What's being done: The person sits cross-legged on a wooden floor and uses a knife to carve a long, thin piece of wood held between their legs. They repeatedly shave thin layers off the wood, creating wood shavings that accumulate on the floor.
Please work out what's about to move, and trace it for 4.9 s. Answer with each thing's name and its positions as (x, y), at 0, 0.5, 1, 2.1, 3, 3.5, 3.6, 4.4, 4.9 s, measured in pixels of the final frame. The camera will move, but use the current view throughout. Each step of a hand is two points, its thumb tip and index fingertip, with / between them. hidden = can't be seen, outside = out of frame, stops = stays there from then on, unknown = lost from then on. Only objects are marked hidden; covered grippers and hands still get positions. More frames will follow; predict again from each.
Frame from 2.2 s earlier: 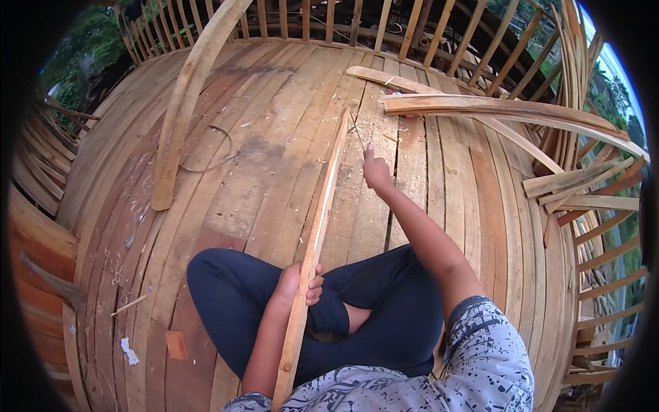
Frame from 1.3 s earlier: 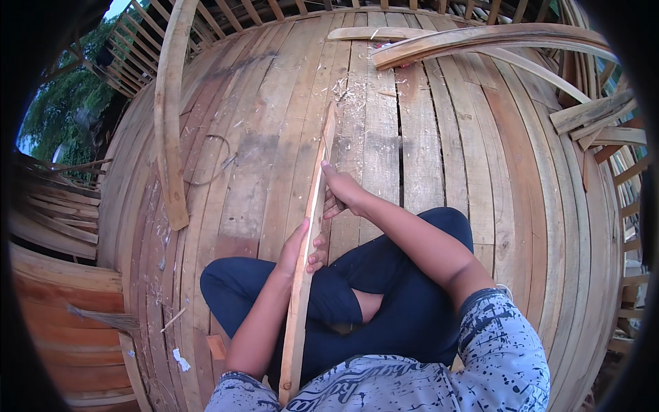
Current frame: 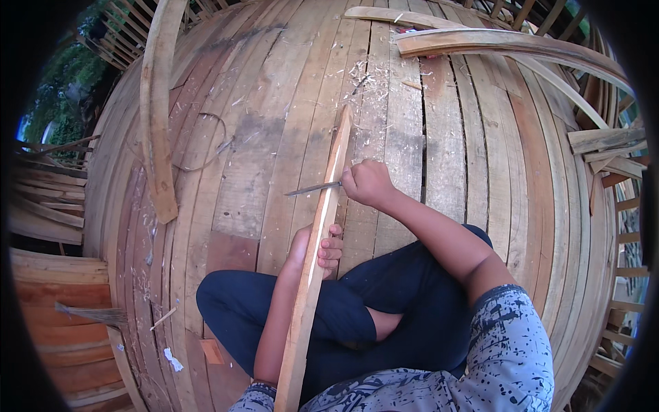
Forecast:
long thin wooden stick: (317, 245) (317, 232) (319, 223) (323, 216) (332, 223) (327, 227) (344, 230) (324, 224) (317, 229)
metal carving knife: (322, 186) (325, 181) (332, 164) (341, 140) (350, 139) (342, 137) (397, 114) (346, 135) (323, 164)
left hand: (327, 224)/(332, 229) (321, 216)/(328, 226) (322, 208)/(330, 219) (328, 205)/(336, 219) (332, 211)/(342, 227) (328, 219)/(336, 233) (344, 225)/(353, 239) (327, 214)/(335, 227) (318, 219)/(328, 231)
right hand: (344, 169)/(356, 182) (344, 170)/(359, 184) (351, 154)/(365, 170) (364, 138)/(373, 154) (372, 130)/(382, 144) (370, 133)/(378, 148) (415, 118)/(416, 134) (371, 136)/(377, 150) (348, 150)/(361, 164)

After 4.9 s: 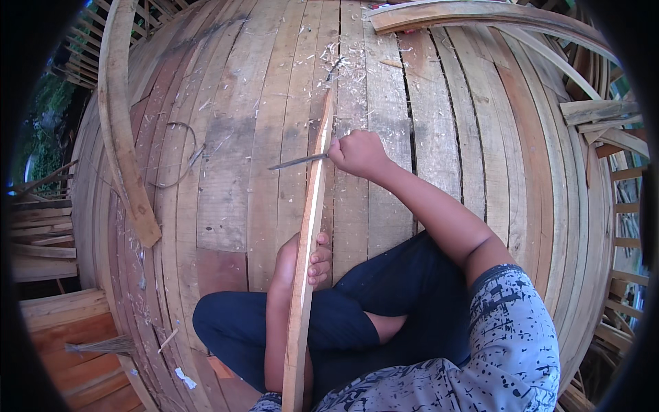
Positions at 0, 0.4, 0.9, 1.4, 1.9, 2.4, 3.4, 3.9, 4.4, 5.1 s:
long thin wooden stick: (307, 237) (322, 234) (312, 234) (334, 226) (294, 234) (285, 241) (290, 239) (290, 238) (292, 238) (318, 244)
metal carving knife: (307, 160) (339, 123) (308, 151) (390, 107) (383, 192) (352, 196) (353, 121) (376, 116) (390, 139) (322, 167)
left hand: (307, 225)/(319, 238) (323, 220)/(334, 235) (312, 226)/(325, 239) (324, 239)/(341, 262) (293, 228)/(306, 241) (287, 228)/(298, 241) (291, 226)/(303, 237) (292, 226)/(304, 239) (294, 227)/(305, 239) (320, 228)/(330, 241)
right hand: (334, 142)/(349, 154) (362, 115)/(372, 131) (341, 131)/(355, 144) (406, 102)/(410, 118) (399, 178)/(403, 174) (372, 187)/(370, 176) (368, 135)/(368, 128) (399, 133)/(396, 119) (417, 140)/(407, 128) (347, 169)/(351, 176)

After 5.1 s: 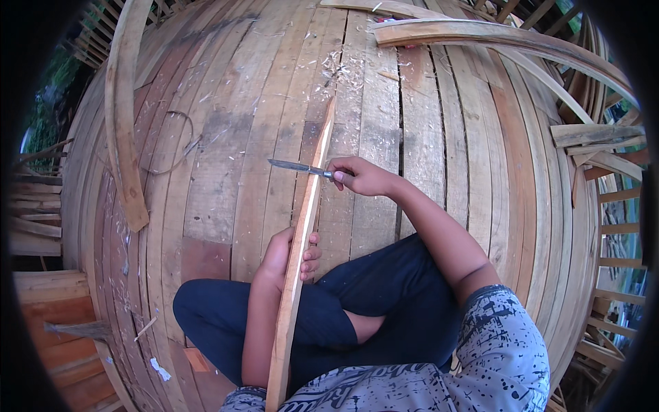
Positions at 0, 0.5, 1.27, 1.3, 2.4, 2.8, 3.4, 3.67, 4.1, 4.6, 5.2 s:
metal carving knife: (308, 169) (324, 136) (316, 148) (323, 138) (320, 147) (324, 144) (314, 156) (300, 176) (299, 178) (363, 93) (343, 106)
left hand: (302, 226)/(311, 239) (302, 220)/(316, 242) (299, 220)/(312, 249) (299, 220)/(312, 249) (300, 220)/(310, 251) (299, 221)/(311, 253) (299, 219)/(312, 247) (298, 221)/(311, 247) (299, 220)/(313, 246) (300, 219)/(313, 245) (298, 216)/(309, 234)
right hand: (331, 173)/(335, 179) (340, 146)/(346, 151) (338, 149)/(351, 159) (339, 147)/(353, 158) (341, 146)/(358, 158) (336, 151)/(353, 164) (329, 161)/(350, 174) (317, 178)/(345, 190) (316, 175)/(348, 193) (370, 109)/(387, 138) (357, 131)/(358, 130)

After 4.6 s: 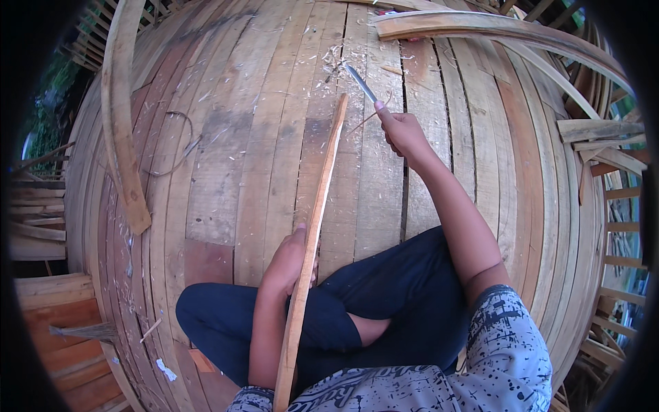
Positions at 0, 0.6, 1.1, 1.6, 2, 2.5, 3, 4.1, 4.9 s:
long thin wooden stick: (311, 243) (297, 240) (294, 238) (306, 242) (322, 249) (324, 270) (324, 279) stops
metal carving knife: (366, 89) (345, 102) (288, 199) (333, 124) (334, 113) (338, 137) (337, 136) (337, 143) (335, 142)
left hand: (302, 220)/(316, 248) (300, 217)/(311, 236) (296, 219)/(307, 235) (308, 223)/(318, 241) (315, 230)/(328, 253) outside/(77, 307) unknown
right hand: (373, 105)/(392, 134) (360, 128)/(361, 127) (317, 175)/(335, 193) (351, 133)/(358, 148) (348, 125)/(360, 154) (338, 159)/(359, 173) (340, 158)/(364, 172) (339, 164)/(357, 180) (340, 163)/(360, 179)

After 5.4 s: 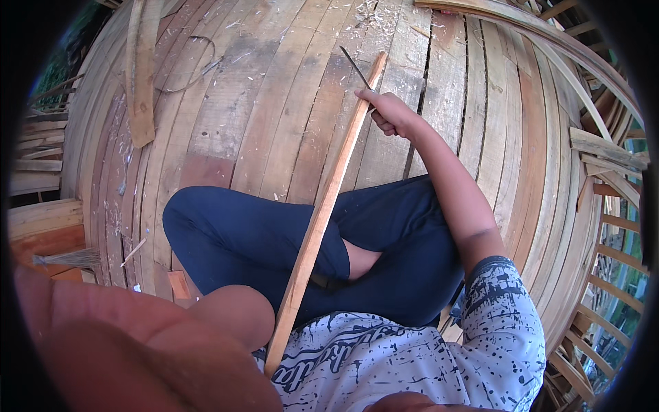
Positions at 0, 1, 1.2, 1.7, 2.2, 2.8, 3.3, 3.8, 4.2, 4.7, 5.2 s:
long thin wooden stick: (326, 206) (317, 194) (313, 186) (316, 160) (316, 151) (317, 148) stops
metal carving knife: (358, 72) (353, 96) (326, 107) (332, 97) (337, 93) (337, 87) (334, 89) (340, 89) (346, 67) (340, 77) (336, 75)
right hand: (358, 94)/(375, 113) (358, 89)/(365, 121) (353, 103)/(365, 126) (357, 90)/(365, 106) (361, 87)/(370, 102) (365, 85)/(372, 100) (358, 88)/(372, 106) (361, 95)/(365, 96) (369, 78)/(373, 80) (366, 82)/(366, 95) (350, 82)/(364, 106)

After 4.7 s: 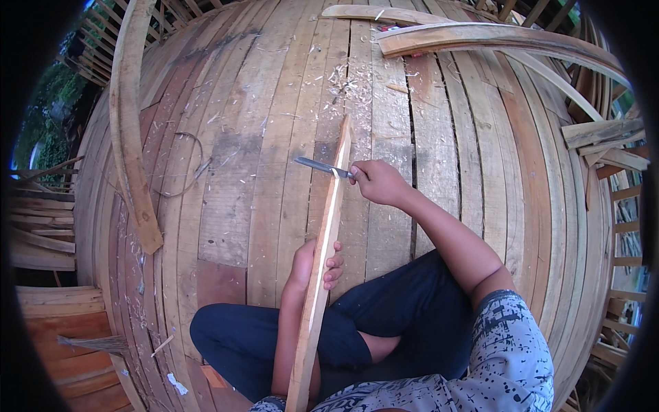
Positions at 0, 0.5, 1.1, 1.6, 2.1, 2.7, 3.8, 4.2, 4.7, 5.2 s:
long thin wooden stick: (321, 251) (321, 251) (324, 262) (333, 292) (335, 301) (334, 302) (337, 289) (337, 279) (335, 276) (337, 266)
metal carving knife: (326, 169) (322, 169) (361, 138) (352, 158) (358, 162) (359, 161) (349, 154) (355, 147) stops
left hand: (324, 236)/(336, 246) (323, 236)/(336, 247) (327, 235)/(341, 246) outside unknown
right hand: (353, 169)/(357, 180) (338, 174)/(357, 194) (365, 149)/(379, 170) (346, 178)/(365, 191) (351, 181)/(367, 196) (352, 180)/(370, 194) (364, 164)/(380, 179) (365, 155)/(385, 171) (368, 152)/(386, 169) (369, 151)/(386, 165)

